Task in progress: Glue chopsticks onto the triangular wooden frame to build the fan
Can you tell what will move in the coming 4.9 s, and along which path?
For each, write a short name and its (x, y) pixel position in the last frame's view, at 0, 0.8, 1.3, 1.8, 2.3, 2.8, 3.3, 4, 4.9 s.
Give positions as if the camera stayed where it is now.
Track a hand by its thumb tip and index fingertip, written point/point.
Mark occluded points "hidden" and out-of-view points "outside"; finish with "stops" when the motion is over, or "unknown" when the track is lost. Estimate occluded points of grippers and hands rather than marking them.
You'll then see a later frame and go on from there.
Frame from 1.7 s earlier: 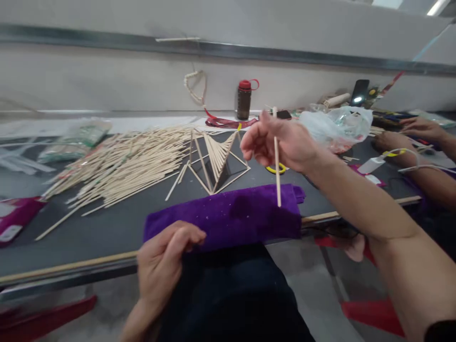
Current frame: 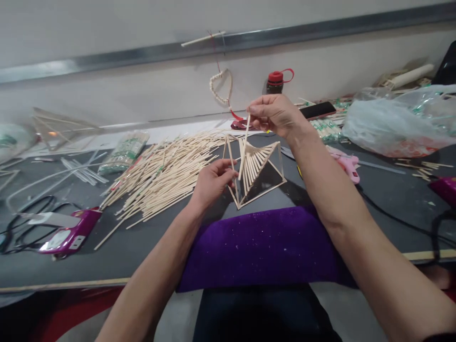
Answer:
wooden chopstick: (244, 148) (246, 163) (248, 163) (247, 163) stops
left hand: (236, 174)/(239, 165) (243, 183)/(246, 177) (247, 187)/(247, 182) (250, 186)/(246, 184) stops
right hand: (247, 109)/(251, 111) (243, 131)/(248, 130) (243, 133)/(248, 133) (243, 133)/(246, 134) (247, 130)/(247, 134) (246, 134)/(246, 136) (245, 134)/(246, 135) (245, 133)/(246, 136) (290, 108)/(289, 111)

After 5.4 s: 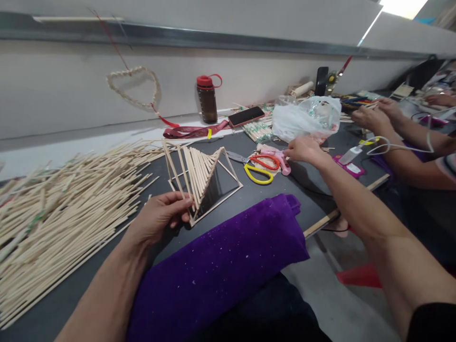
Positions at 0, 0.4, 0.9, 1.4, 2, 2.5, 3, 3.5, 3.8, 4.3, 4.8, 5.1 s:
pink hot glue gun: (275, 156) (276, 157) (278, 156) (279, 146) (282, 137) (251, 78) (209, 124) (211, 140) (210, 141) stops
right hand: (286, 154)/(289, 158) (283, 164)/(287, 169) (281, 169)/(286, 168) (286, 156)/(282, 152) (292, 141)/(286, 137) (268, 102)/(255, 111) (218, 128)/(215, 131) (217, 135)/(221, 145) (215, 137)/(220, 147) stops

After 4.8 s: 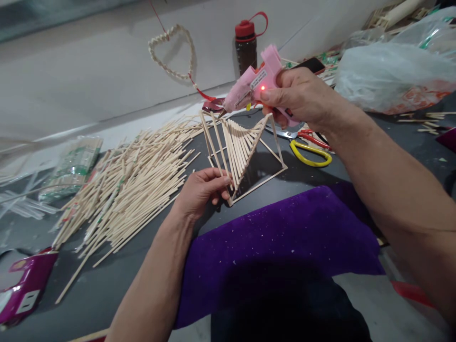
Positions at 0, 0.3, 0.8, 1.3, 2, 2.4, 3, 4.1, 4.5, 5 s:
pink hot glue gun: (259, 85) (258, 85) (258, 85) (259, 82) (338, 73) (348, 118) (337, 122) (344, 127) stops
right hand: (259, 98)/(266, 111) (259, 99)/(268, 111) (259, 100)/(268, 111) (261, 97)/(267, 111) (327, 83)/(330, 92) (345, 122)/(344, 124) (337, 121)/(337, 125) (209, 107)/(215, 109) (213, 112)/(215, 116) (214, 112)/(218, 116)

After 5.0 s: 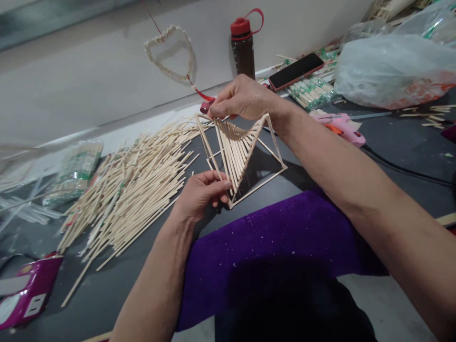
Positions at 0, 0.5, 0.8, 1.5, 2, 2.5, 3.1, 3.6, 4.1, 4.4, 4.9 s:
left hand: (234, 184)/(230, 183) (234, 185)/(229, 184) (234, 185)/(230, 184) (234, 184)/(230, 184) (233, 185)/(230, 184) (235, 187)/(233, 186) (236, 189)/(233, 189) stops

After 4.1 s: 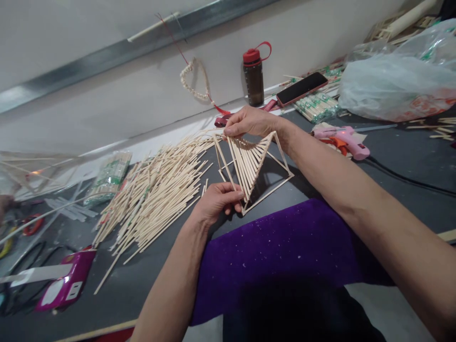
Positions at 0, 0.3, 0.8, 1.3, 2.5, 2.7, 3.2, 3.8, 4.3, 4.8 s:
pink hot glue gun: (347, 139) (347, 139) (347, 139) (347, 139) (347, 139) (347, 139) (347, 139) (355, 128) (361, 84) (416, 70)
right hand: (225, 134)/(228, 139) (224, 132)/(228, 138) (224, 136)/(225, 139) (223, 129)/(225, 135) (237, 96)/(237, 98) (290, 45)/(294, 46) (371, 134)/(369, 138) (366, 129)/(373, 133) (386, 96)/(381, 98) (401, 122)/(384, 117)

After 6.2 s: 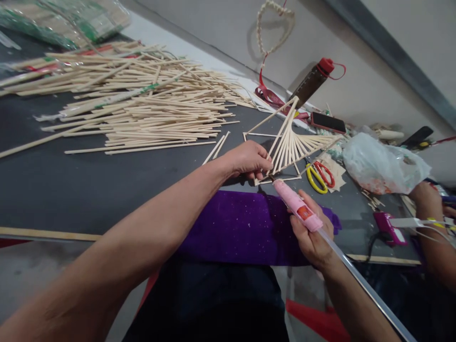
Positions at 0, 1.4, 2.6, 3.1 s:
pink hot glue gun: (298, 205) (329, 205) (350, 166) (340, 167)
right hand: (292, 218)/(302, 193) (316, 215)/(310, 203) (340, 167)/(337, 170) (343, 170)/(344, 179)

